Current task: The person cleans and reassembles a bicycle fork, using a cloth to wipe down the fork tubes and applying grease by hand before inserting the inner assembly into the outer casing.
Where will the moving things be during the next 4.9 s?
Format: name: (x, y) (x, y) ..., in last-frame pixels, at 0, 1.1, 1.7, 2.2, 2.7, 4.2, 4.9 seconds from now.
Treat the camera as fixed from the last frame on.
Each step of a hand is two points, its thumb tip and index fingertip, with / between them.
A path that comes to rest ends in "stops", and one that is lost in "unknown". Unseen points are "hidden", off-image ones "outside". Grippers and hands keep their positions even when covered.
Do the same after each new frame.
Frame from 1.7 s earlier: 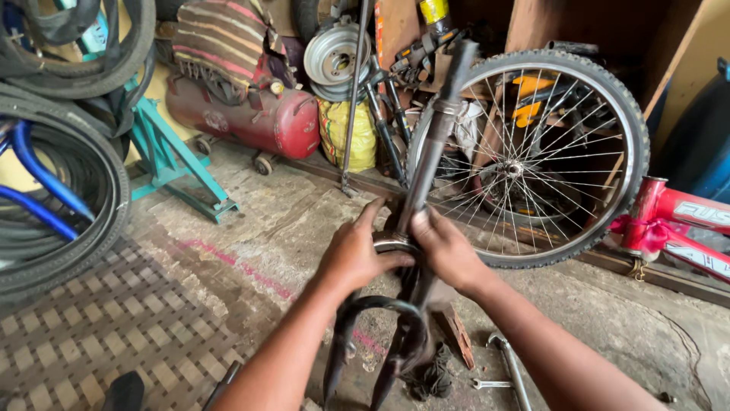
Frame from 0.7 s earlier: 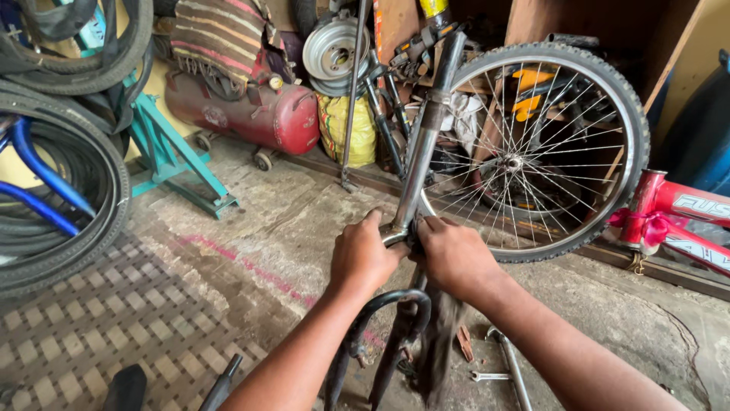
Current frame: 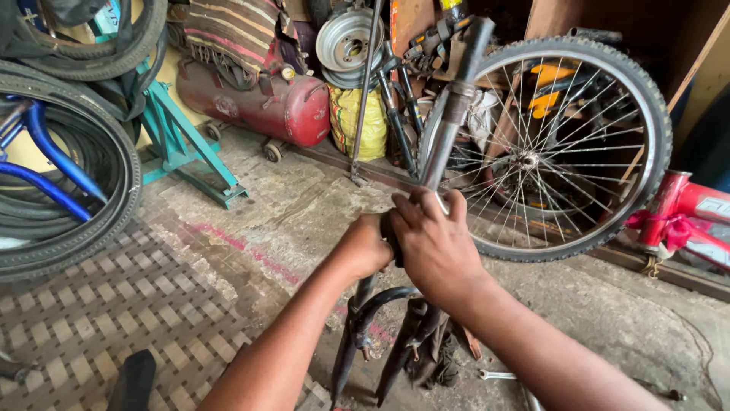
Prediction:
suspension bicycle fork with steel steerer tube: (401, 245) (442, 284) (446, 283) (451, 283) (446, 268) (368, 248) (331, 298)
dirty brown wiping cloth: (394, 237) (484, 189) (510, 234) (522, 235) (486, 219) (496, 403) (496, 403)
left hand: (396, 241)/(396, 242) (429, 302)/(436, 275) (430, 293)/(435, 266) (432, 298)/(432, 268) (446, 276)/(434, 257) (380, 245)/(369, 234) (365, 286)/(364, 284)
right hand: (412, 242)/(397, 212) (520, 209)/(480, 176) (509, 173)/(490, 167) (530, 188)/(527, 190) (476, 117)/(476, 129) (456, 367)/(447, 326) (538, 346)/(554, 339)

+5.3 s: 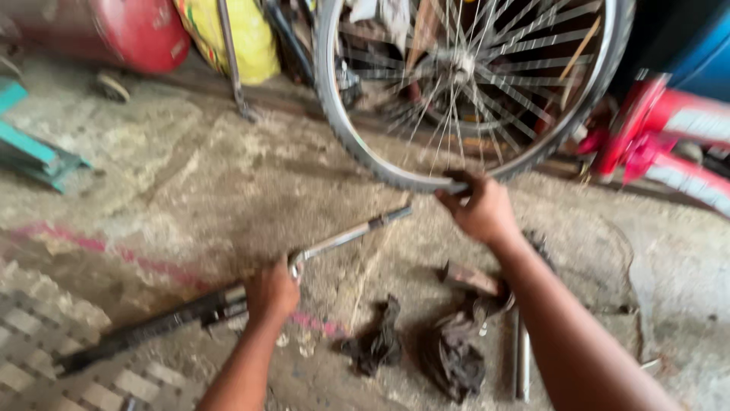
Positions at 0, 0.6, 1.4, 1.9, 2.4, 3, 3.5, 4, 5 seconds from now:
suspension bicycle fork with steel steerer tube: (251, 291) (278, 268) (397, 220) stops
spoked bicycle wheel with knobby tire: (468, 69) (468, 69) (468, 60) (411, 54) outside outside outside stops
left hand: (297, 269)/(284, 255) (344, 266)/(331, 250) outside outside outside outside outside outside outside
right hand: (437, 194)/(445, 174) outside outside outside outside outside outside outside unknown

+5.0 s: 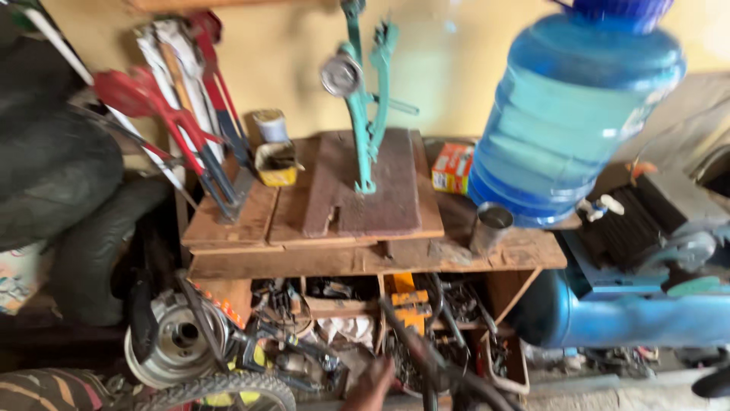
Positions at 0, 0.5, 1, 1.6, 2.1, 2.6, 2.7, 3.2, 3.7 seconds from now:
bunch of black rigid bicycle forks: (368, 274) (313, 250) (304, 188) (310, 202) stops
left hand: (388, 332)/(381, 323) (276, 290)/(307, 279) (279, 365)/(287, 361) (292, 246)/(288, 252) (252, 235)/(257, 235) (224, 238)/(229, 229) (216, 234)/(225, 225) (218, 228)/(231, 221) (248, 236)/(251, 232)

